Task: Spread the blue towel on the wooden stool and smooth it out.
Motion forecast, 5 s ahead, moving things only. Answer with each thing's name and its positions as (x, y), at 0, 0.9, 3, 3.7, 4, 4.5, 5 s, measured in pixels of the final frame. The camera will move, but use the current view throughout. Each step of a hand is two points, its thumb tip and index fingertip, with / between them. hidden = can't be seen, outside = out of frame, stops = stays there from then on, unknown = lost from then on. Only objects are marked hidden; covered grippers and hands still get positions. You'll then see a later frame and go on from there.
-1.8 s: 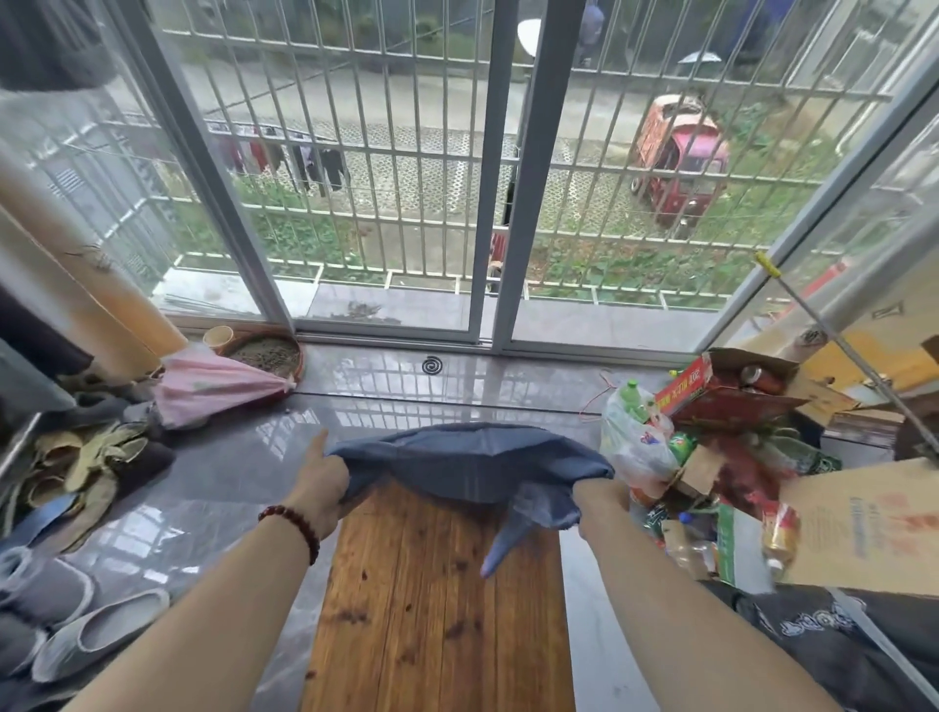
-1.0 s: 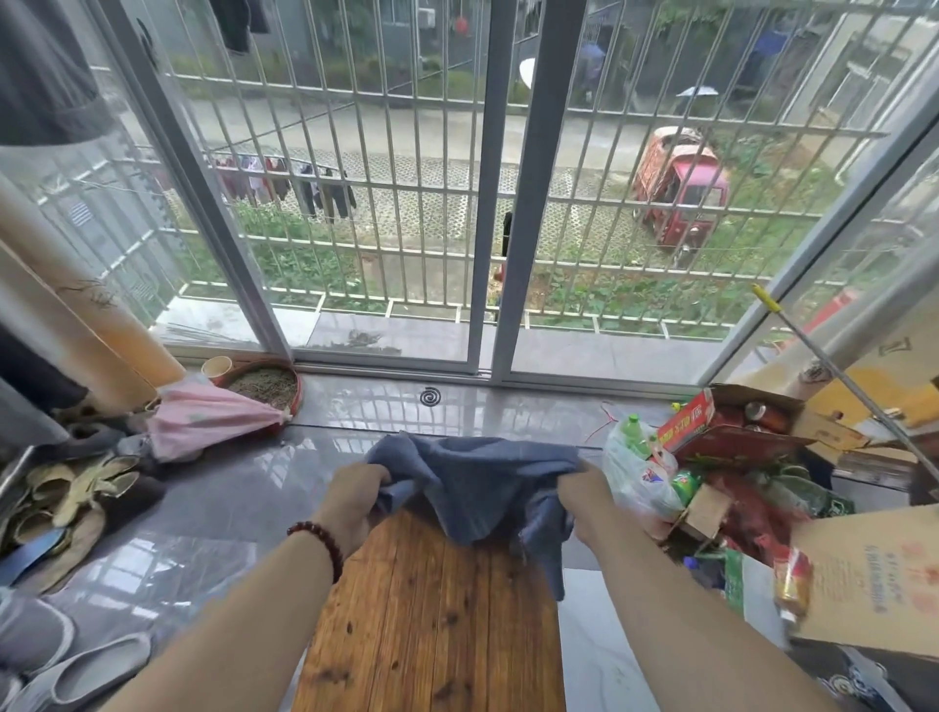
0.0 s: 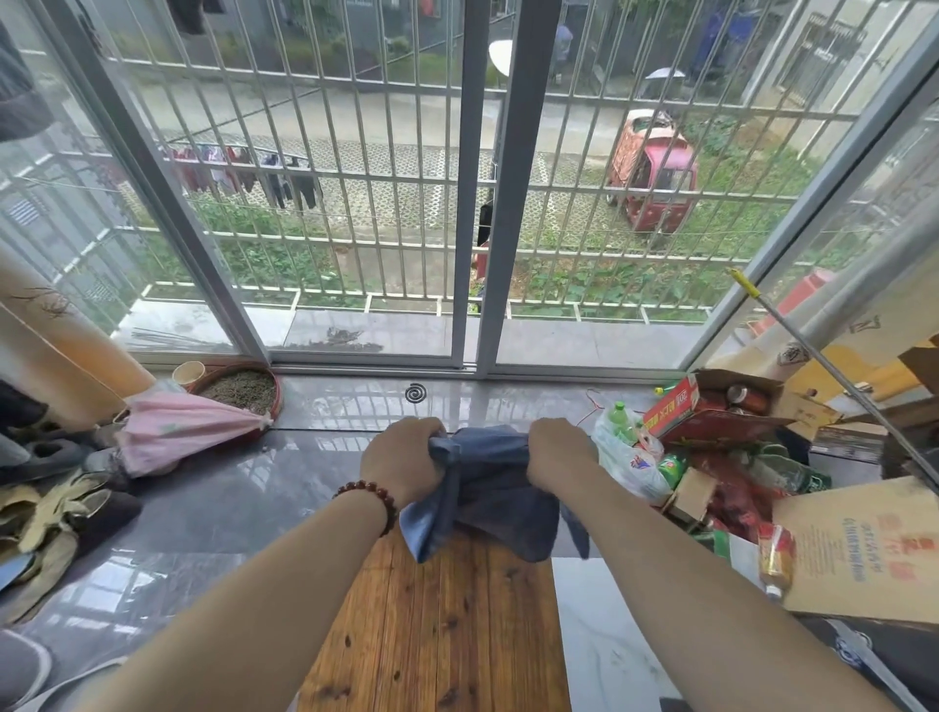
blue plaid towel: (486, 489) (480, 428) (468, 386) (427, 401) (421, 414) (449, 391) (494, 378)
left hand: (437, 447)/(446, 446) (402, 417)/(412, 401) (335, 352)/(340, 338) (295, 357)/(301, 350) (292, 375)/(306, 361) (329, 378)/(333, 365) (359, 363)/(352, 343)
right hand: (540, 465)/(536, 443) (555, 409)/(550, 399) (609, 342)/(587, 326) (571, 382)/(567, 379) (546, 416)/(542, 421) unknown

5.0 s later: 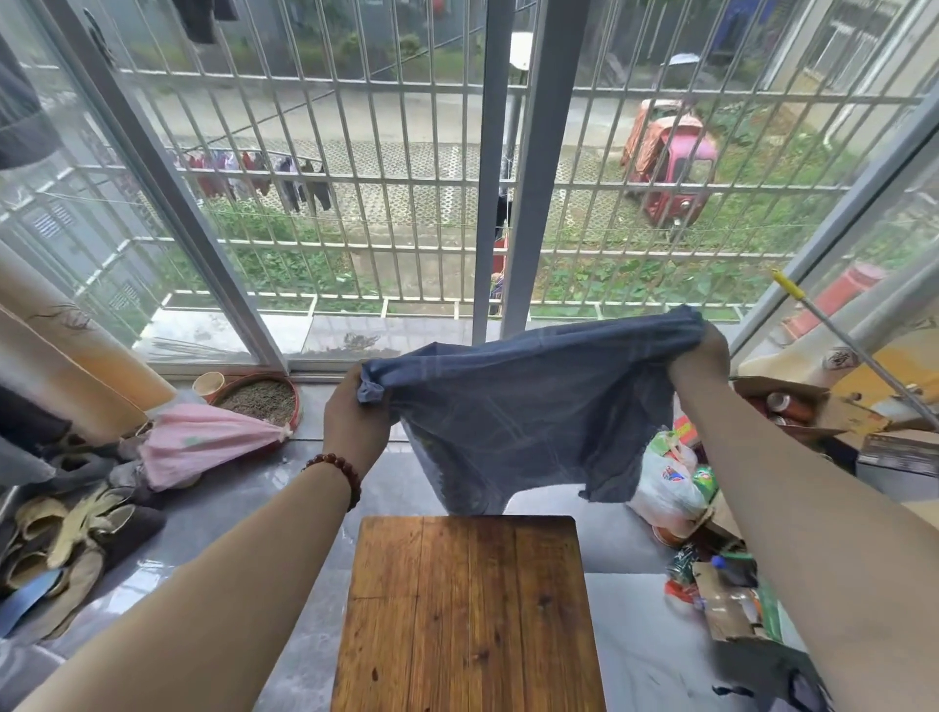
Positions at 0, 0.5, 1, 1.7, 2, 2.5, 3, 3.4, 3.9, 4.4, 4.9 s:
blue plaid towel: (531, 408) (509, 439) (472, 504) (439, 668) outside outside outside outside outside outside outside
left hand: (384, 395)/(377, 373) (342, 385)/(354, 370) (295, 480)/(315, 455) (205, 671)/(182, 697) outside outside outside outside outside outside outside
right hand: (677, 332)/(667, 330) (678, 420)/(669, 405) (646, 478)/(637, 467) (662, 617)/(648, 598) outside outside outside outside outside outside outside

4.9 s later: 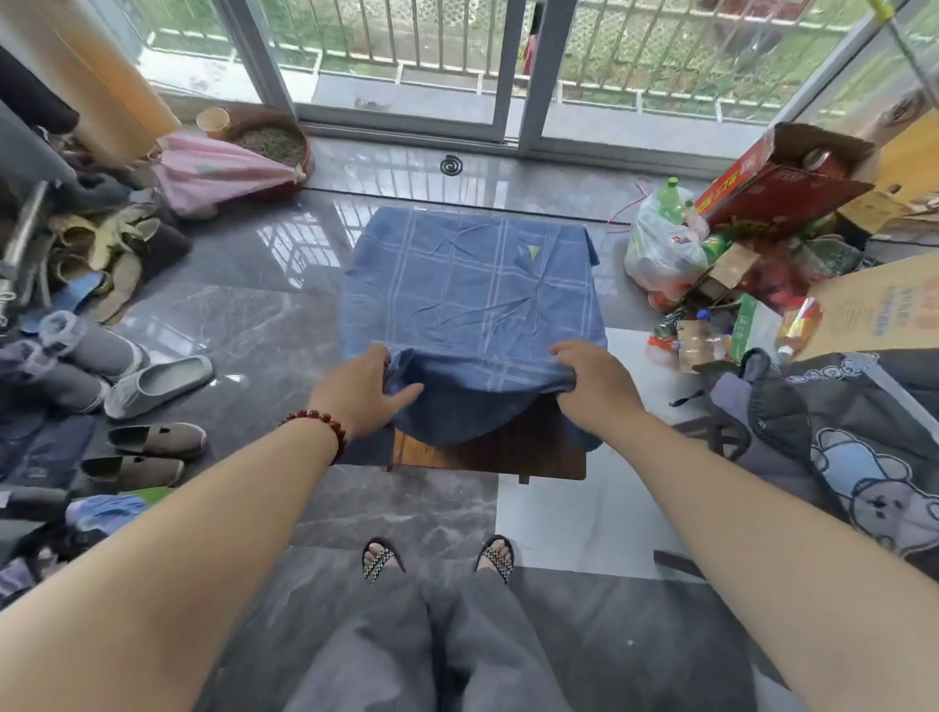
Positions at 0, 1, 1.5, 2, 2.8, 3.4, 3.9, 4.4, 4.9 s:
blue plaid towel: (474, 323) (466, 330) (466, 340) (467, 341) (470, 338) (470, 336) (478, 336) (477, 335) (485, 335)
left hand: (415, 384)/(382, 376) (447, 415)/(438, 387) (399, 470)/(411, 454) (421, 456)/(427, 424) (426, 433)/(423, 430) (362, 418)/(368, 403) (355, 411)/(343, 403) (363, 396)/(372, 394) (400, 393)/(380, 410)
right hand: (568, 388)/(557, 371) (524, 423)/(518, 423) (524, 483)/(529, 477) (487, 456)/(503, 433) (459, 454)/(461, 449) (399, 433)/(403, 428) (370, 420)/(376, 418) (352, 435)/(368, 419) (426, 418)/(416, 407)

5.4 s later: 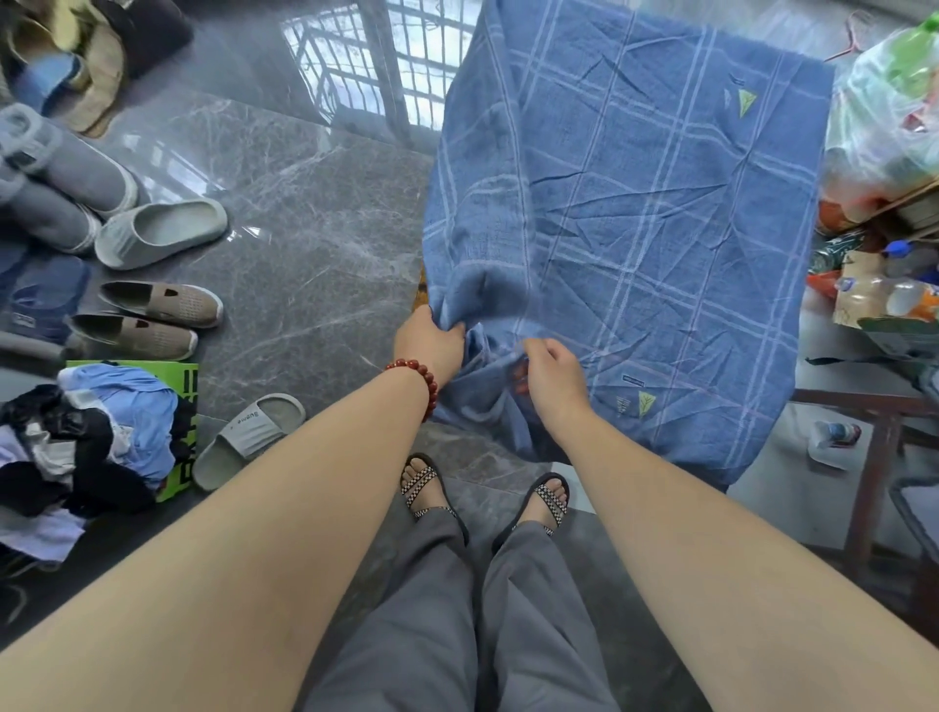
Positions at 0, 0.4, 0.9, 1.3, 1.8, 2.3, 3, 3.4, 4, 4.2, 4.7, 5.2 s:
blue plaid towel: (624, 235) (592, 229) (609, 231) (622, 225) (622, 225) (622, 225) (622, 225) (617, 217) (615, 214) (625, 214) (630, 213) (622, 225)
left hand: (456, 319)/(444, 320) (369, 289)/(328, 290) (419, 337)/(380, 281) (473, 326)/(446, 262) (619, 337)/(595, 283) (774, 309)/(746, 282) (734, 178)/(716, 164) (737, 145)/(689, 131) (725, 138)/(715, 145) (734, 147)/(737, 151) (764, 160)/(749, 166) (756, 191)/(732, 166)
right hand: (525, 340)/(521, 363) (477, 364)/(482, 350) (478, 355)/(484, 337) (514, 351)/(519, 336) (641, 358)/(638, 345) (783, 311)/(766, 304) (785, 188)/(777, 190) (795, 154)/(802, 153) (823, 142)/(821, 155) (834, 142)/(826, 157) (852, 151)/(848, 166) (815, 174)/(812, 185)

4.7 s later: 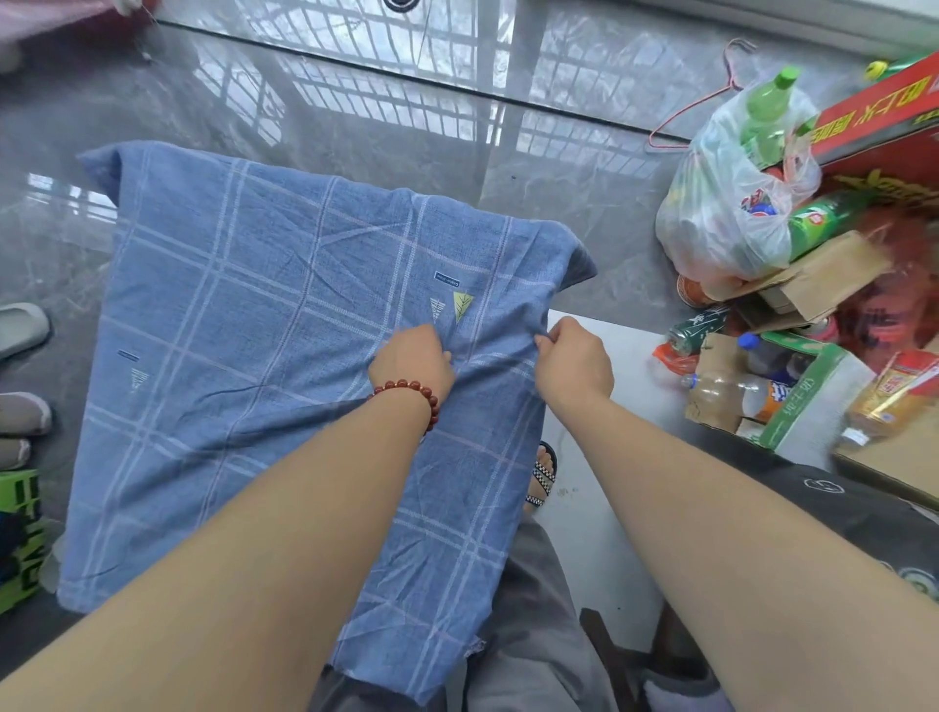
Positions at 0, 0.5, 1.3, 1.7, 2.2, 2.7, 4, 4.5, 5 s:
blue plaid towel: (320, 396) (307, 413) (298, 422) (300, 446) (302, 479) (290, 502) (282, 479) (277, 463) (300, 412)
left hand: (441, 350)/(433, 351) (416, 398)/(401, 360) (366, 601)/(378, 545) (307, 658)/(325, 625) (201, 619)/(214, 600) (255, 677)/(267, 659) (102, 610)/(127, 591) (104, 628)/(101, 596) (146, 544)/(157, 487)
right hand: (549, 332)/(555, 342) (479, 379)/(488, 384) (398, 604)/(412, 571) (334, 677)/(358, 625) (341, 663)/(341, 641) (392, 699)/(402, 685) (258, 637)/(264, 632) (244, 641)/(247, 620) (245, 559)/(268, 526)

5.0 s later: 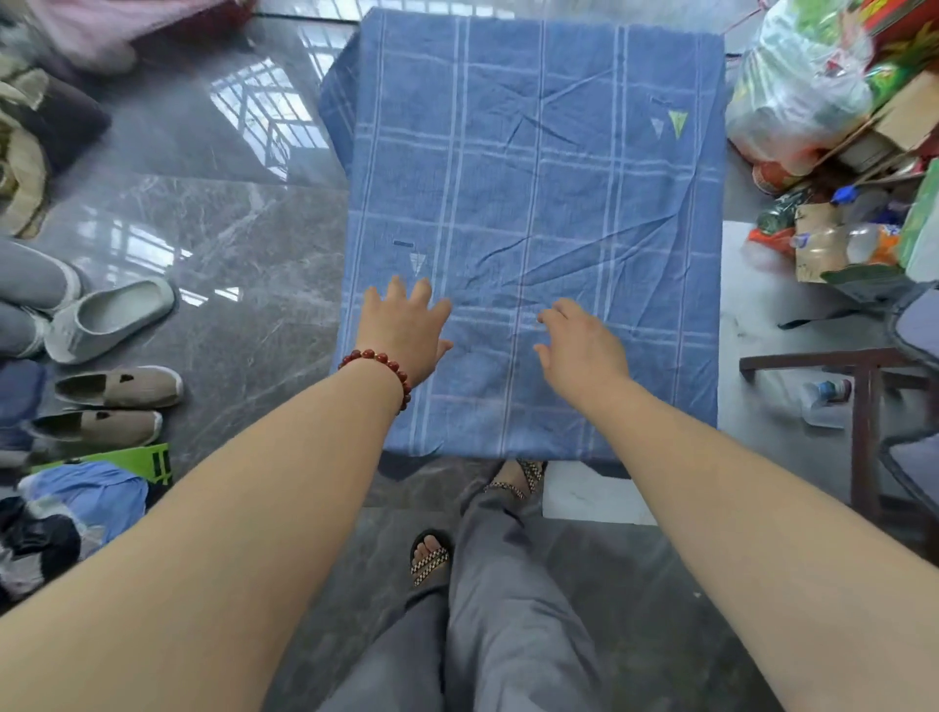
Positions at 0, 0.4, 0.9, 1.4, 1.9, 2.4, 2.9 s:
left hand: (451, 334)/(446, 289) (479, 221)/(471, 183) (455, 104)/(448, 65) (468, 144)/(443, 65) (464, 164)/(428, 84) (499, 197)/(469, 108) (490, 271)/(466, 165)
right hand: (541, 339)/(546, 317) (578, 234)/(590, 195) (542, 128)/(559, 90) (507, 120)/(543, 77) (503, 135)/(536, 92) (541, 171)/(571, 127) (547, 230)/(572, 177)

